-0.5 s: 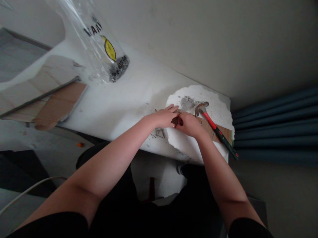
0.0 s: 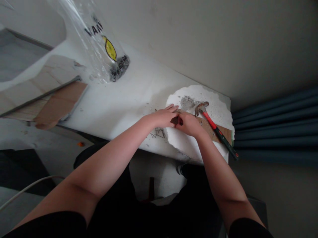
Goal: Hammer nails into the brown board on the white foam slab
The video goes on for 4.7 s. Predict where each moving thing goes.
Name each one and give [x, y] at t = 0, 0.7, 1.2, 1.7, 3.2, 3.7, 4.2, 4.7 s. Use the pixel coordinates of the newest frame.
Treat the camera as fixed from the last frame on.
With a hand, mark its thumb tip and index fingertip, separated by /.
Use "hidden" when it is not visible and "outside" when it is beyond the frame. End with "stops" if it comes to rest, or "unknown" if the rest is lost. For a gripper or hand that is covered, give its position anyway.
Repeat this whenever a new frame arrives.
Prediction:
right hand: [176, 124]/[178, 123] [181, 125]/[183, 125] [196, 122]/[195, 122] [189, 125]/[193, 121] [178, 125]/[180, 124] stops

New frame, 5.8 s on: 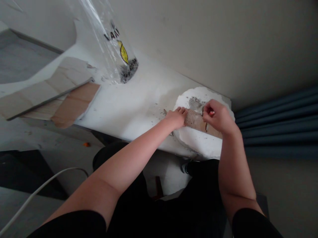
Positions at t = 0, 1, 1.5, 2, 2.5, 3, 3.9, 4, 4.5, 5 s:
left hand: [185, 124]/[188, 111] [180, 119]/[186, 114] stops
right hand: [202, 117]/[203, 117] [188, 122]/[186, 124] [187, 122]/[185, 122] [188, 123]/[187, 123] [187, 123]/[187, 123] [186, 123]/[187, 122] [195, 122]/[197, 123] [194, 128]/[195, 128] [190, 121]/[190, 123] [185, 122]/[186, 122]

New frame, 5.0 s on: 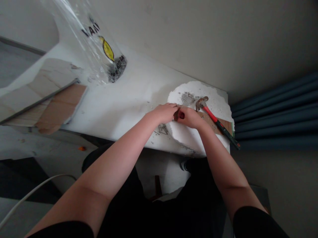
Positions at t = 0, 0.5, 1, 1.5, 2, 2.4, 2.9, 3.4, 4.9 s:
small dark nail: hidden hidden hidden hidden hidden hidden [174, 135] [146, 133] [146, 133]
left hand: [174, 116]/[180, 109] [174, 116]/[179, 110] [174, 116]/[180, 110] [174, 116]/[180, 109] [174, 116]/[179, 110] [173, 115]/[178, 109] [173, 113]/[179, 107] [155, 113]/[154, 108] [144, 134]/[145, 135]
right hand: [178, 119]/[179, 119] [177, 119]/[178, 118] [182, 114]/[184, 115] [179, 120]/[177, 121] [177, 118]/[174, 119] [177, 118]/[175, 117] [179, 132]/[178, 134] [217, 105]/[218, 104] [213, 126]/[215, 120]

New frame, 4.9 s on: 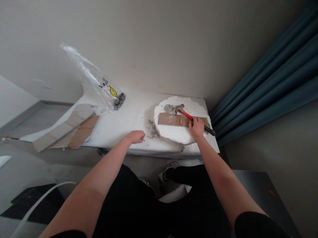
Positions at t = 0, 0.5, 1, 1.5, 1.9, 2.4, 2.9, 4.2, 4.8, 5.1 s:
claw hammer with red and black handle: [192, 118] [192, 118] [192, 118] [192, 118] [192, 118] [192, 118] [192, 118] [193, 119] [192, 117] [185, 120]
small dark nail: hidden [149, 116] [159, 121] [159, 118] [158, 119] [160, 119] stops
left hand: [141, 140]/[141, 141] [151, 117]/[150, 115] [159, 121]/[159, 120] [160, 120]/[159, 119] [159, 121]/[159, 120] [161, 121]/[160, 120] stops
right hand: [191, 122]/[192, 119] [191, 124]/[191, 119] [191, 124]/[191, 120] [191, 124]/[191, 119] [191, 124]/[192, 119] [191, 124]/[192, 119] [191, 124]/[192, 119] [193, 122]/[195, 119] [189, 118]/[193, 118] [184, 122]/[184, 126]

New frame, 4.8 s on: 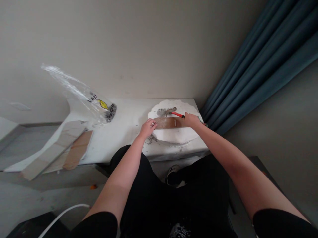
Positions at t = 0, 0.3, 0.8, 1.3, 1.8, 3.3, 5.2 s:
claw hammer with red and black handle: [184, 117] [179, 121] [172, 127] [172, 130] [171, 131] [169, 134] [172, 144]
left hand: [156, 125]/[156, 124] [156, 125]/[157, 124] [156, 125]/[157, 124] [156, 125]/[157, 125] [157, 125]/[157, 124] [150, 124]/[151, 121] [151, 132]/[150, 132]
right hand: [182, 118]/[185, 117] [178, 123]/[179, 127] [171, 131]/[172, 134] [170, 133]/[172, 136] [170, 134]/[172, 137] [168, 138]/[169, 141] [169, 150]/[171, 153]

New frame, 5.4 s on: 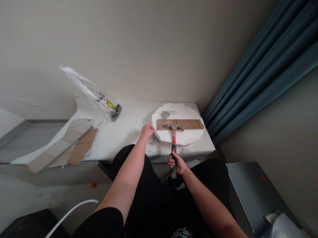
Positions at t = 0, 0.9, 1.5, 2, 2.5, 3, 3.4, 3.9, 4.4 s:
claw hammer with red and black handle: [174, 145] [174, 146] [174, 146] [176, 145] [178, 126] [173, 133] [175, 132] [174, 135] [172, 136]
small dark nail: [155, 130] [160, 125] [161, 125] [161, 125] [161, 126] [161, 125] [161, 126] [160, 126] hidden
left hand: [153, 131]/[153, 131] [160, 126]/[160, 125] [160, 126]/[160, 125] [161, 127]/[161, 126] [161, 127]/[161, 121] [161, 127]/[159, 121] [161, 127]/[160, 121] [161, 128]/[160, 121] [154, 126]/[154, 120]
right hand: [171, 152]/[171, 158] [170, 152]/[173, 160] [169, 152]/[172, 160] [172, 149]/[175, 157] [180, 137]/[184, 143] [176, 143]/[179, 149] [176, 142]/[179, 149] [176, 144]/[179, 151] [175, 146]/[178, 152]

